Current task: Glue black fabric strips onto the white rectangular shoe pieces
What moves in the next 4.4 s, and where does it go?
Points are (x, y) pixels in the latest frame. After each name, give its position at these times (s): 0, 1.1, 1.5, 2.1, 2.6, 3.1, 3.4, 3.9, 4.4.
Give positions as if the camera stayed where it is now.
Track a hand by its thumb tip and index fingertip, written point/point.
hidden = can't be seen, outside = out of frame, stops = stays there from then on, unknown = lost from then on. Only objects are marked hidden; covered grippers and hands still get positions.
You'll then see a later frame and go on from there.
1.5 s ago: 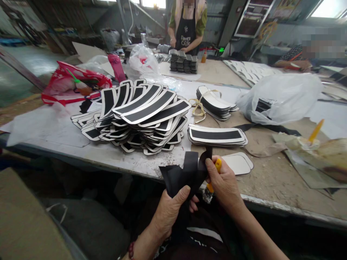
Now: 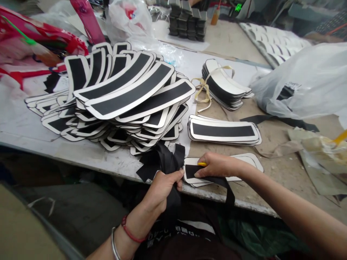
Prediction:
bundle of black fabric strips: (163, 166) (167, 162) (169, 162) (170, 160) (171, 160) (168, 161) (170, 161) (165, 164) (163, 165)
yellow-handled glue brush: (203, 164) (226, 167) (260, 162) (253, 160) (253, 160) (258, 160) (272, 164) (290, 189) (266, 168)
black fabric strip: (218, 180) (221, 176) (219, 168) (216, 167) (216, 168) (216, 168) (218, 168) (222, 170) (218, 169)
white rectangular shoe piece: (222, 169) (229, 174) (226, 170) (223, 167) (223, 168) (222, 169) (225, 170) (228, 173) (221, 173)
left hand: (186, 170)/(184, 178) (192, 168)/(185, 183) (193, 168)/(186, 185) (192, 167)/(185, 184) (192, 168)/(187, 184) (191, 168)/(186, 184) (194, 170)/(186, 185) (190, 170)/(184, 180) (189, 171)/(184, 185)
right hand: (198, 177)/(208, 176) (222, 178)/(228, 179) (250, 163)/(255, 168) (244, 162)/(249, 166) (243, 162)/(248, 166) (248, 163)/(256, 167) (263, 161)/(260, 167) (266, 163)/(270, 170) (256, 166)/(256, 163)

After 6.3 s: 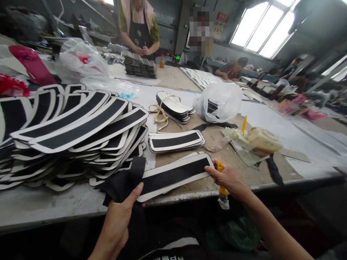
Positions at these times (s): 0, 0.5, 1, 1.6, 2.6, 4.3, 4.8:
bundle of black fabric strips: (124, 185) (124, 188) (127, 187) (115, 185) (116, 187) hidden hidden
yellow-handled glue brush: (222, 185) (227, 187) (224, 191) (216, 184) (217, 184) (210, 140) (225, 130)
black fabric strip: (175, 176) (176, 179) (182, 178) (173, 177) (180, 174) (167, 143) hidden
white rectangular shoe piece: (175, 176) (176, 180) (183, 179) (174, 178) (181, 175) (168, 143) hidden
left hand: (143, 182)/(136, 175) (145, 183)/(136, 175) (145, 188)/(145, 186) (143, 185)/(139, 188) (140, 182)/(141, 184) unknown
right hand: (205, 167)/(212, 171) (209, 168)/(214, 173) (211, 168)/(216, 173) (202, 165)/(210, 169) (204, 164)/(209, 170) (197, 125)/(199, 132) (218, 125)/(216, 135)

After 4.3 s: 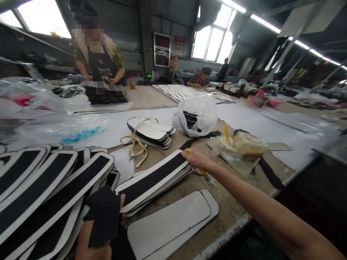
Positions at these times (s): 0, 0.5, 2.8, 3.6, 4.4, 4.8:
bundle of black fabric strips: hidden hidden (115, 257) outside outside outside
yellow-handled glue brush: (200, 168) (213, 154) (253, 173) (183, 247) (223, 213) (216, 230)
white rectangular shoe piece: (169, 223) (169, 223) (169, 223) (170, 253) (171, 249) (172, 248)
right hand: (181, 152)/(185, 159) (203, 150)/(204, 160) (255, 171)/(245, 165) (187, 240)/(182, 234) (224, 215)/(220, 207) (214, 237)/(206, 228)

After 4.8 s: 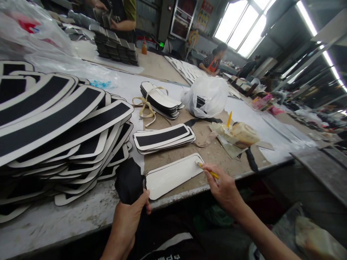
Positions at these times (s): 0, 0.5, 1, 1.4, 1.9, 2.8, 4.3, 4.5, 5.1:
bundle of black fabric strips: (130, 182) (130, 183) (128, 186) (128, 186) (109, 218) (153, 251) (107, 258) (108, 244) (116, 230)
yellow-handled glue brush: (209, 171) (189, 187) (200, 176) (226, 168) (193, 209) outside (156, 223) (164, 213) (178, 210)
left hand: (151, 188)/(149, 195) (151, 189)/(149, 198) (150, 190)/(149, 198) (150, 190)/(149, 196) (133, 209)/(138, 212) outside (129, 245)/(138, 239) (137, 251)/(146, 234) (136, 227)/(149, 230)
right hand: (207, 175)/(202, 170) (190, 192)/(183, 186) (207, 174)/(200, 171) (227, 165)/(223, 162) (169, 195)/(173, 199) (156, 251)/(159, 258) (126, 252)/(143, 240) (142, 227)/(157, 230) (161, 188)/(159, 190)

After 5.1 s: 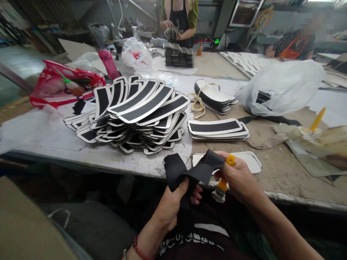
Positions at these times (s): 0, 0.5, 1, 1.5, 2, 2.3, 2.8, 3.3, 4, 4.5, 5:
bundle of black fabric strips: (176, 173) (175, 172) (175, 165) (177, 158) (177, 154) (178, 153) (179, 152) (181, 153) (184, 148) stops
yellow-handled glue brush: (224, 178) (223, 184) (211, 178) (220, 156) (213, 152) (213, 153) (212, 155) (236, 163) (257, 158) stops
white rectangular shoe piece: (226, 162) (226, 162) (226, 162) (226, 162) (224, 162) (224, 162) (225, 162) (221, 163) (216, 166) stops
black fabric strip: (205, 168) (209, 189) (211, 190) (223, 168) (220, 162) (221, 163) (222, 165) (225, 167) (220, 161) stops
left hand: (189, 177)/(197, 186) (185, 172)/(181, 178) (193, 173)/(187, 174) (193, 158)/(190, 161) (196, 158)/(193, 161) (196, 159)/(193, 161) (199, 159)/(194, 162) (199, 160)/(195, 164) (202, 161)/(195, 164) stops
right hand: (212, 157)/(207, 160) (208, 183)/(216, 192) (200, 181)/(209, 188) (210, 161)/(219, 166) (205, 157)/(213, 161) (207, 158)/(216, 161) (207, 160)/(215, 163) (229, 165)/(236, 170) (244, 155)/(249, 157) (242, 156)/(246, 157) (242, 157)/(245, 159)

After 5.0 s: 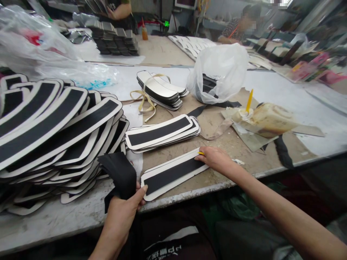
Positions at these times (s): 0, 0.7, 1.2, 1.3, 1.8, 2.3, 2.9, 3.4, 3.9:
bundle of black fabric strips: (119, 177) (114, 179) (107, 182) (106, 184) (106, 190) (105, 192) (103, 197) (103, 201) (105, 195)
yellow-handled glue brush: (209, 155) (218, 153) (227, 176) (225, 176) (222, 164) (232, 184) (234, 186) (230, 194) (226, 186)
white rectangular shoe piece: (175, 174) (174, 176) (172, 178) (172, 179) (172, 183) (175, 186) (183, 182) (174, 184) (175, 179)
black fabric strip: (175, 174) (174, 174) (172, 177) (172, 178) (172, 182) (175, 185) (182, 181) (175, 183) (175, 178)
left hand: (149, 184)/(142, 187) (144, 187)/(138, 189) (136, 193)/(131, 193) (134, 195)/(129, 193) (136, 200)/(129, 203) (133, 205)/(125, 216) (128, 205)/(134, 209) (132, 204)/(129, 198) (129, 197)/(131, 198)
right hand: (197, 157)/(201, 156) (211, 152)/(215, 155) (206, 158)/(213, 165) (205, 158)/(216, 165) (208, 159)/(216, 169) (212, 162)/(217, 172) (215, 167)/(217, 174) (214, 171)/(219, 179) (216, 158)/(218, 167)

